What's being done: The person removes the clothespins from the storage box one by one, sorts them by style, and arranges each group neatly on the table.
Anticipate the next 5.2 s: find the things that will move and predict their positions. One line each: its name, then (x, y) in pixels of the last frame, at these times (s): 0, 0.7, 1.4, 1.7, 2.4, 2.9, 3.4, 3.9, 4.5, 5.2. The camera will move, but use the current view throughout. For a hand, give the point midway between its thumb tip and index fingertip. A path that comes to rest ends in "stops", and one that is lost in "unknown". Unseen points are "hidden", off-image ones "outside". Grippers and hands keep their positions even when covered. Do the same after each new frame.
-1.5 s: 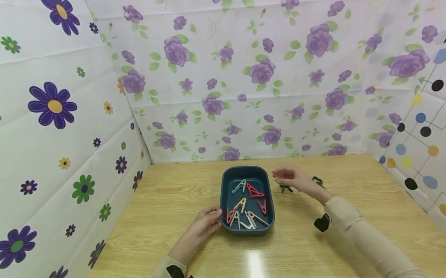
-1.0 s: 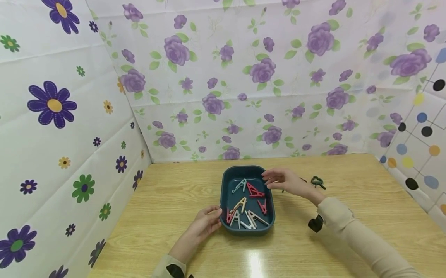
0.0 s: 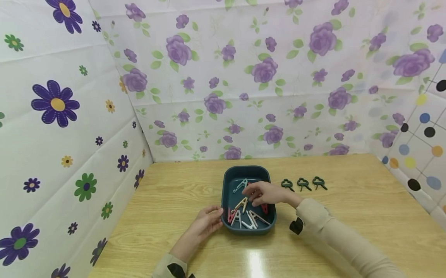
pale orange clothespin: (242, 204) (238, 203) (235, 202) (238, 200) (246, 191) (261, 188) (279, 189) (292, 198) (294, 202) (292, 203)
right hand: (245, 197) (236, 198) (233, 200) (236, 198) (244, 188) (259, 185) (276, 186) (289, 195) (290, 199) (286, 193)

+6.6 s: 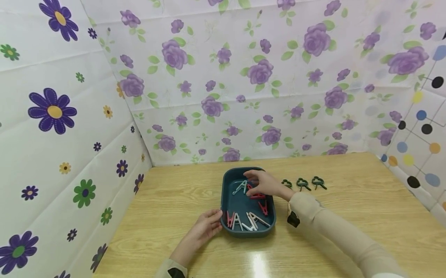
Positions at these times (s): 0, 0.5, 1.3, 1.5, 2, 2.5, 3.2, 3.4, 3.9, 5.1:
light blue clothespin: (242, 186) (242, 186) (241, 186) (238, 186) (238, 181) (248, 178) (274, 181) (283, 184) (297, 192) (305, 202)
right hand: (242, 182) (238, 182) (240, 185) (238, 184) (237, 178) (247, 176) (272, 179) (280, 182) (294, 190) (300, 200)

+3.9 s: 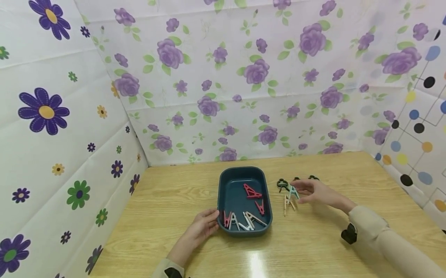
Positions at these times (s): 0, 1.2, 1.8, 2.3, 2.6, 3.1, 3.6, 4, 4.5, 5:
light blue clothespin: (293, 192) (301, 201) stops
right hand: (290, 189) (296, 200) (294, 193) (280, 188) (270, 188) (255, 190) (244, 202) (237, 211) (233, 218) (232, 215)

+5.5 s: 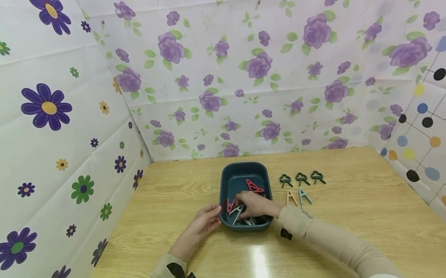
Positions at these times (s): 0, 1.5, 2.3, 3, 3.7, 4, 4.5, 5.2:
light gray clothespin: (237, 212) (237, 208) (247, 194) (272, 188) (304, 193) (314, 194) (318, 196) (317, 198)
right hand: (234, 210) (231, 201) (242, 183) (267, 175) (296, 179) (304, 183) (307, 186) (300, 177)

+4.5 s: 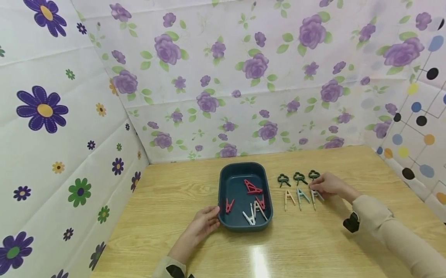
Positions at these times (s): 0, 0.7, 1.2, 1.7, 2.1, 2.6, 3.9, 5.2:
white clothespin: (250, 218) (250, 218) (250, 218) (250, 218) (250, 218) (250, 218) (235, 210) (235, 216)
right hand: (305, 185) (297, 176) (274, 172) (255, 183) (248, 195) (245, 201) (241, 202) (236, 212)

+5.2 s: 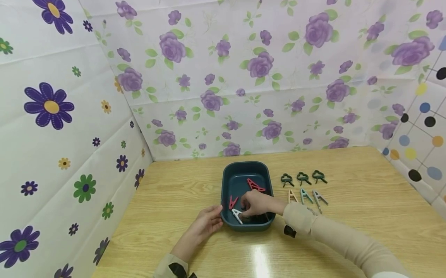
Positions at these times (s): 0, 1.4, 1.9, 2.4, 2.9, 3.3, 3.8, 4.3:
white clothespin: (238, 215) (259, 177) (284, 171) (303, 174) (320, 178) (327, 193) (330, 194) (332, 193)
right hand: (239, 211) (260, 180) (282, 176) (300, 178) (316, 183) (326, 189) (329, 193) (329, 198)

